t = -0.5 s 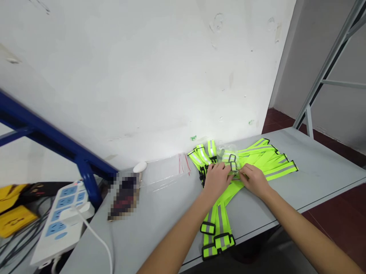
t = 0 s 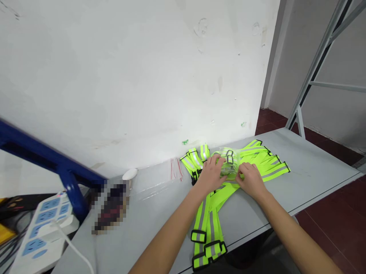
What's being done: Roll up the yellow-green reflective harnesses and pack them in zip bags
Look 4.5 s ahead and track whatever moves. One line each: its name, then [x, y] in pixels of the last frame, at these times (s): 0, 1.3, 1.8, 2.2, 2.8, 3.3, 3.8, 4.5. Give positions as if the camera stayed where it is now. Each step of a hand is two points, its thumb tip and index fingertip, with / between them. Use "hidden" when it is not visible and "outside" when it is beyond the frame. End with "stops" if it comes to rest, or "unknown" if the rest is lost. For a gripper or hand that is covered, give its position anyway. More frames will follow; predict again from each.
clear zip bag with rolled harness: [229, 162] [232, 159] [229, 159] [227, 158] [234, 163] [227, 168] [227, 176] [237, 183]
left hand: [225, 174]/[227, 162] [228, 169]/[236, 162] [229, 172]/[234, 171] [230, 176]/[235, 167] [227, 164]/[233, 156] [206, 143]/[220, 148] [239, 177]/[234, 155] [238, 170]/[235, 168]
right hand: [241, 174]/[240, 176] [239, 169]/[242, 160] [235, 165]/[239, 158] [240, 168]/[236, 164] [241, 171]/[243, 162] [240, 147]/[241, 149] [241, 161]/[243, 165] [244, 165]/[246, 166]

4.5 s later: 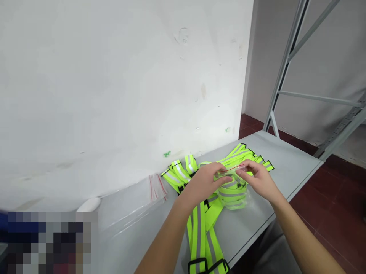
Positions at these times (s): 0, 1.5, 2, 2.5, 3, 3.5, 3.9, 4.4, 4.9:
clear zip bag with rolled harness: [233, 190] [239, 194] [240, 198] [238, 201] [238, 197] [239, 191] [244, 198] stops
left hand: [233, 176]/[228, 175] [228, 180]/[222, 187] [227, 183]/[225, 189] [227, 188]/[219, 196] [224, 189]/[216, 196] [223, 167]/[223, 170] [251, 199]/[240, 178] [252, 204]/[238, 179] [223, 169]/[223, 163]
right hand: [237, 170]/[238, 171] [234, 176]/[238, 181] [231, 180]/[232, 184] [229, 182]/[228, 189] [245, 177]/[248, 179] [246, 168]/[257, 171] [238, 182]/[235, 170] [238, 186]/[234, 175] [246, 200]/[239, 178]

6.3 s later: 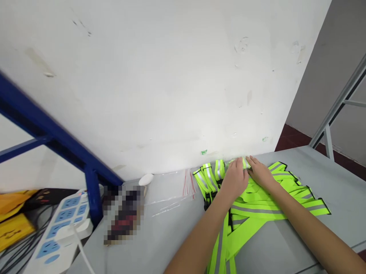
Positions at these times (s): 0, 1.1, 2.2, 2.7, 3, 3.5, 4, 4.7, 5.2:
yellow-green reflective harness with black buckle: [225, 218] [225, 218] [229, 197] [228, 195] [227, 193] stops
left hand: [246, 170]/[243, 158] [252, 170]/[243, 158] [224, 202]/[224, 199] [229, 207]/[220, 207] [230, 206]/[220, 201] [230, 203]/[221, 197] [230, 203]/[223, 200] [230, 199]/[225, 197] [227, 197]/[221, 189]
right hand: [251, 169]/[246, 157] [248, 172]/[246, 158] [235, 197]/[229, 194] [220, 181]/[225, 175] [225, 173]/[228, 177] [225, 182]/[226, 179] [222, 187]/[227, 177] [234, 165]/[231, 169] [226, 178]/[225, 183]

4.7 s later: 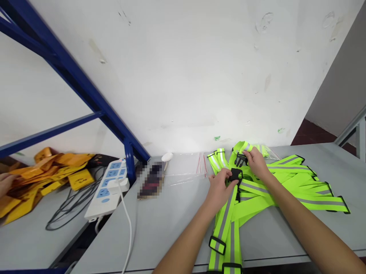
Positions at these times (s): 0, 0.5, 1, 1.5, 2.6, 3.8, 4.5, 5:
yellow-green reflective harness with black buckle: [236, 176] [235, 177] [236, 177] [235, 177] [237, 181] [233, 183] [235, 179] [232, 180]
left hand: [237, 180]/[232, 177] [234, 177]/[229, 170] [232, 176]/[229, 168] [230, 177]/[228, 168] [224, 178]/[234, 179] [231, 141]/[225, 136] [226, 176]/[225, 176] [227, 178]/[226, 172]
right hand: [244, 151]/[240, 154] [235, 161]/[233, 166] [244, 165]/[241, 166] [232, 243]/[215, 230] [234, 190]/[233, 189] [232, 211]/[233, 213] [237, 188]/[240, 187] [234, 193]/[234, 188]

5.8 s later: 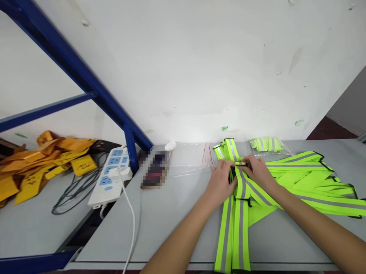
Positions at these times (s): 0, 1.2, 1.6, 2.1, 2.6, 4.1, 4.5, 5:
yellow-green reflective harness with black buckle: [240, 173] [244, 174] [244, 172] [243, 172] [244, 171] [243, 176] [243, 176] [248, 171]
left hand: [234, 176]/[236, 166] [242, 180]/[244, 183] [243, 180]/[247, 182] [242, 181]/[246, 184] [243, 179]/[246, 183] [236, 175]/[241, 175] [236, 166]/[235, 162] [250, 175]/[243, 171]
right hand: [239, 165]/[241, 164] [242, 167]/[239, 171] [243, 157]/[243, 163] [228, 145]/[234, 147] [239, 153]/[239, 145] [240, 198]/[240, 201] [242, 197]/[241, 202] [244, 196]/[245, 202]

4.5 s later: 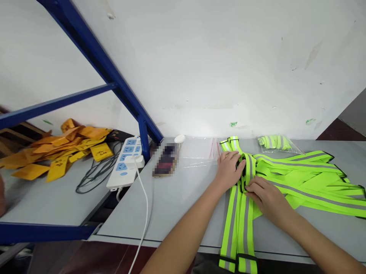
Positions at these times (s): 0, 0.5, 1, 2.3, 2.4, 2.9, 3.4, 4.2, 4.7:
yellow-green reflective harness with black buckle: [250, 170] [256, 165] [256, 164] [253, 165] [251, 165] [248, 166] [252, 167] [268, 168] [261, 171]
left hand: [244, 160]/[242, 157] [257, 169]/[250, 165] [256, 155]/[248, 157] [255, 164]/[246, 154] [255, 163]/[247, 153] [248, 161]/[242, 149] [239, 160]/[239, 151] [243, 163]/[241, 154] [248, 166]/[245, 156]
right hand: [248, 189]/[247, 194] [250, 188]/[251, 195] [254, 184]/[253, 182] [256, 184]/[250, 190] [256, 185]/[247, 187] [252, 190]/[260, 160] [287, 180]/[270, 164] [357, 187]/[338, 171] [287, 188]/[288, 169]

